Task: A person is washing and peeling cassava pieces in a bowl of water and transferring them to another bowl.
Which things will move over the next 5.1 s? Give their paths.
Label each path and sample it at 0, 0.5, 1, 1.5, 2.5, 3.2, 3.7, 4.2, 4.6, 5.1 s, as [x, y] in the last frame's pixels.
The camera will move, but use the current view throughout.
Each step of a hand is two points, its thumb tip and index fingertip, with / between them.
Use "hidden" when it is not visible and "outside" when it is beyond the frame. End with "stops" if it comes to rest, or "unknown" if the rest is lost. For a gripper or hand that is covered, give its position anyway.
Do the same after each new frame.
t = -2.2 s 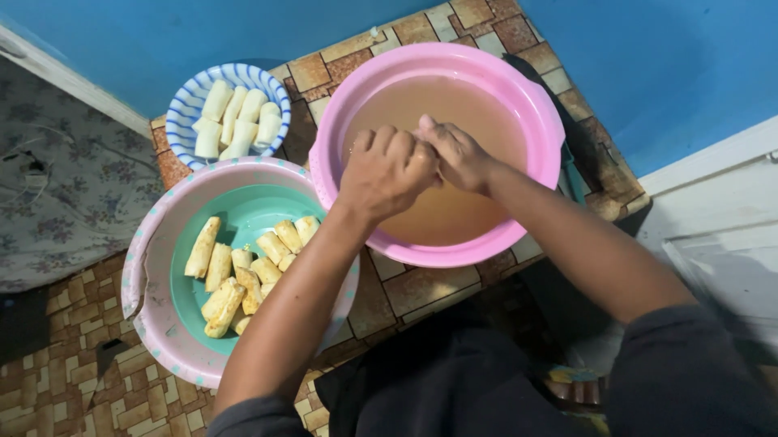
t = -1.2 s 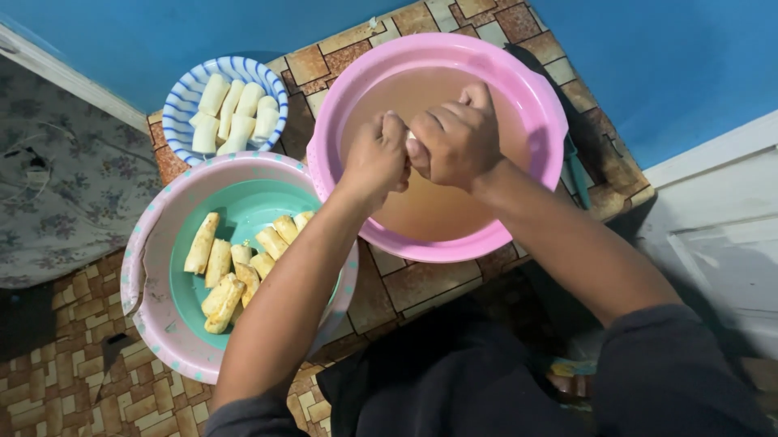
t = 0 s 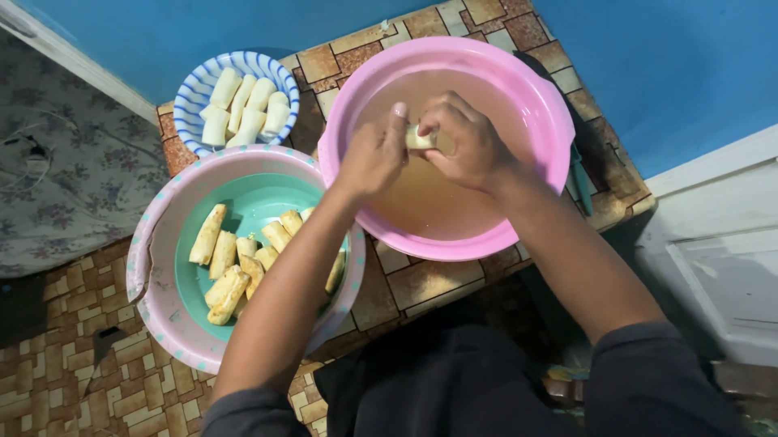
peeled cassava piece: [419, 137] [423, 140] [427, 144] [430, 135] [433, 132] [435, 141] [421, 146] [414, 143] [414, 153] [420, 144]
left hand: [401, 105]/[415, 144] [437, 140]/[424, 141] [405, 120]/[431, 153] [407, 112]/[431, 152] [385, 152]/[401, 116] [431, 137]/[417, 139] [393, 107]/[413, 142] [418, 148]/[415, 126] [408, 168]/[408, 140] [429, 158]/[417, 138]
right hand: [417, 151]/[420, 129] [438, 117]/[434, 134] [431, 142]/[434, 134] [437, 127]/[437, 124] [430, 140]/[430, 118] [450, 107]/[433, 121] [432, 145]/[429, 133] [428, 116]/[429, 109] [443, 129]/[442, 122] [426, 123]/[430, 150]

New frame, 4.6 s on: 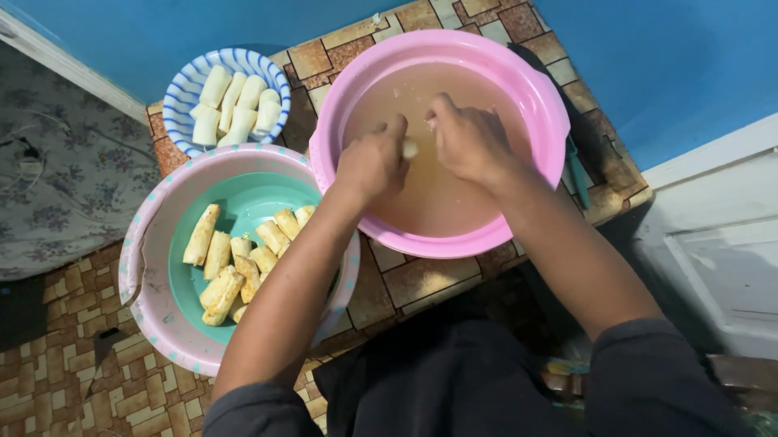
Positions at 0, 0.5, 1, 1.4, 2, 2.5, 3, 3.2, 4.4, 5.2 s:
peeled cassava piece: [407, 149] [412, 140] [409, 137] [407, 135] [407, 155] [413, 144] [419, 152] [409, 144] [386, 125] [398, 136]
left hand: [401, 165]/[401, 136] [421, 154]/[409, 134] [423, 152]/[409, 135] [416, 151]/[406, 132] [399, 163]/[390, 163] [415, 159]/[410, 135] [416, 159]/[406, 145] [414, 160]/[399, 144] [399, 127]/[390, 119] [410, 161]/[389, 137]
right hand: [436, 124]/[435, 117] [417, 119]/[423, 146] [411, 128]/[418, 153] [412, 132]/[420, 153] [424, 146]/[439, 152] [412, 135]/[432, 152] [414, 130]/[442, 157] [432, 125]/[426, 115] [541, 150]/[429, 152] [439, 154]/[439, 151]

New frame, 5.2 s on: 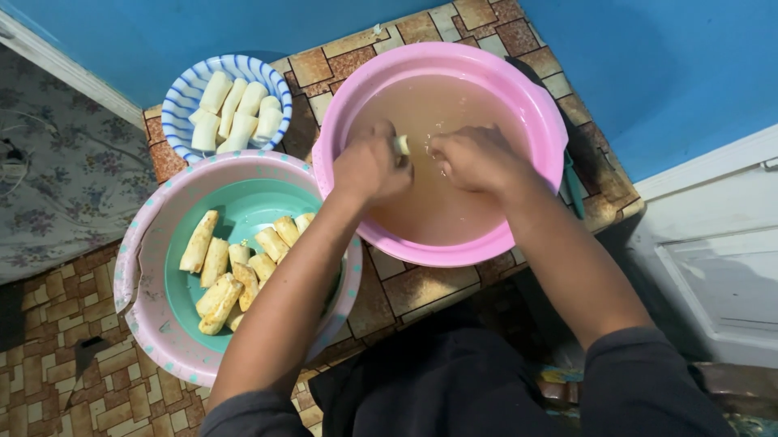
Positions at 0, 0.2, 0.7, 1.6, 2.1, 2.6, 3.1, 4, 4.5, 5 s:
peeled cassava piece: [400, 146] [404, 160] [399, 140] [426, 140] [409, 155] [419, 149] [420, 137] [422, 154] [411, 159] [420, 159]
left hand: [412, 170]/[390, 146] [396, 169]/[395, 160] [407, 152]/[406, 130] [429, 153]/[430, 130] [396, 124]/[414, 150] [397, 127]/[410, 135] [428, 150]/[422, 114] [417, 144]/[427, 142] [429, 166]/[427, 148] [435, 159]/[433, 146]
right hand: [440, 164]/[440, 161] [433, 160]/[449, 161] [424, 134]/[436, 139] [426, 129]/[432, 128] [418, 160]/[420, 152] [436, 131]/[424, 133] [449, 111]/[428, 113] [443, 124]/[423, 120] [436, 118]/[415, 117] [435, 115]/[418, 116]

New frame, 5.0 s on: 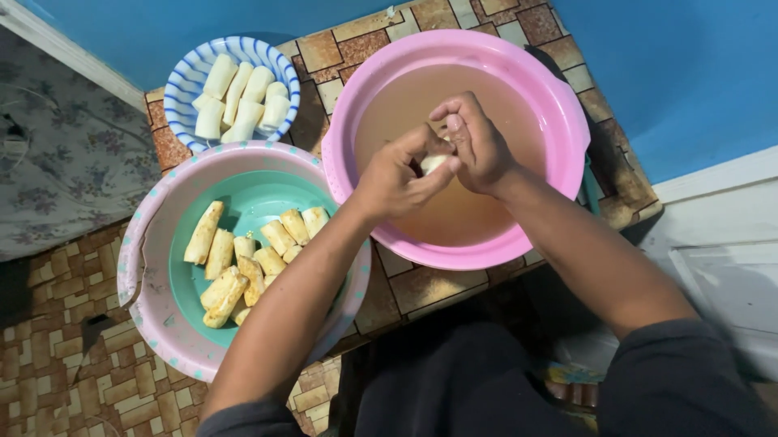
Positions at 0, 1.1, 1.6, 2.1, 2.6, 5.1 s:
peeled cassava piece: [436, 159] [442, 145] [453, 143] [450, 165] [449, 153] hidden
left hand: [453, 160]/[452, 146] [402, 146]/[414, 122] [426, 133]/[439, 112] [447, 158]/[456, 154] [450, 165]/[458, 158] [447, 162]/[449, 152]
right hand: [455, 113]/[436, 112] [438, 123]/[457, 129] [470, 100]/[454, 129] [467, 114]/[449, 141] [461, 109]/[446, 135] [396, 322]/[408, 352]

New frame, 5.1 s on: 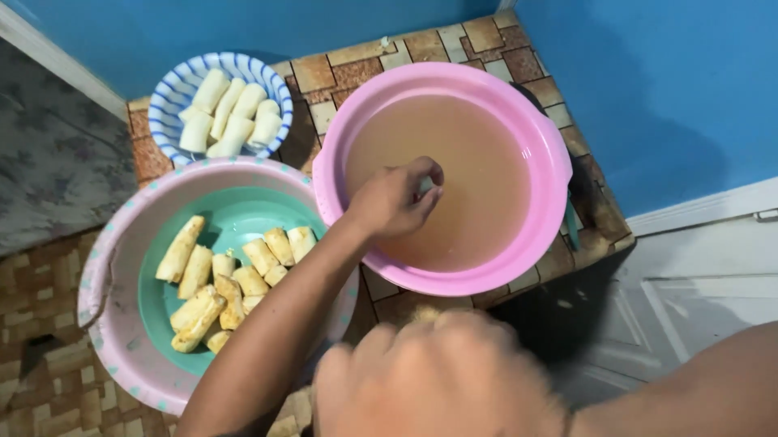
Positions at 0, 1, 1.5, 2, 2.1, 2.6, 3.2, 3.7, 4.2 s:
peeled cassava piece: hidden [435, 177] [429, 185] [425, 193] [426, 192] [432, 200] [431, 187] [439, 186] [443, 185]
left hand: [438, 192]/[439, 182] [419, 195]/[433, 196] [421, 202]/[422, 177] [419, 202]/[411, 190] [417, 203]/[419, 186] [437, 212]/[437, 197] [424, 206]/[429, 187] [438, 177]/[445, 166] [448, 186]/[452, 166]
right hand: [389, 357]/[400, 390] [443, 191]/[434, 166] [438, 200]/[431, 172] [440, 198]/[443, 177] [435, 207]/[437, 177] [436, 194]/[450, 199] [430, 202]/[441, 181] [438, 198]/[442, 174] [440, 198]/[446, 174]

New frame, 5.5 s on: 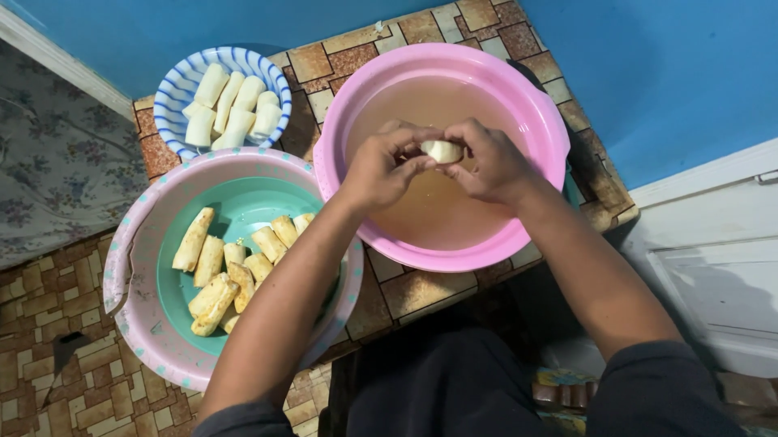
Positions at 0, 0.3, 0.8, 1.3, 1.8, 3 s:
left hand: [434, 157]/[439, 131] [450, 170]/[422, 156] [439, 166]/[436, 155] [431, 164]/[436, 123] [434, 187]/[424, 165] [427, 178]/[428, 162]

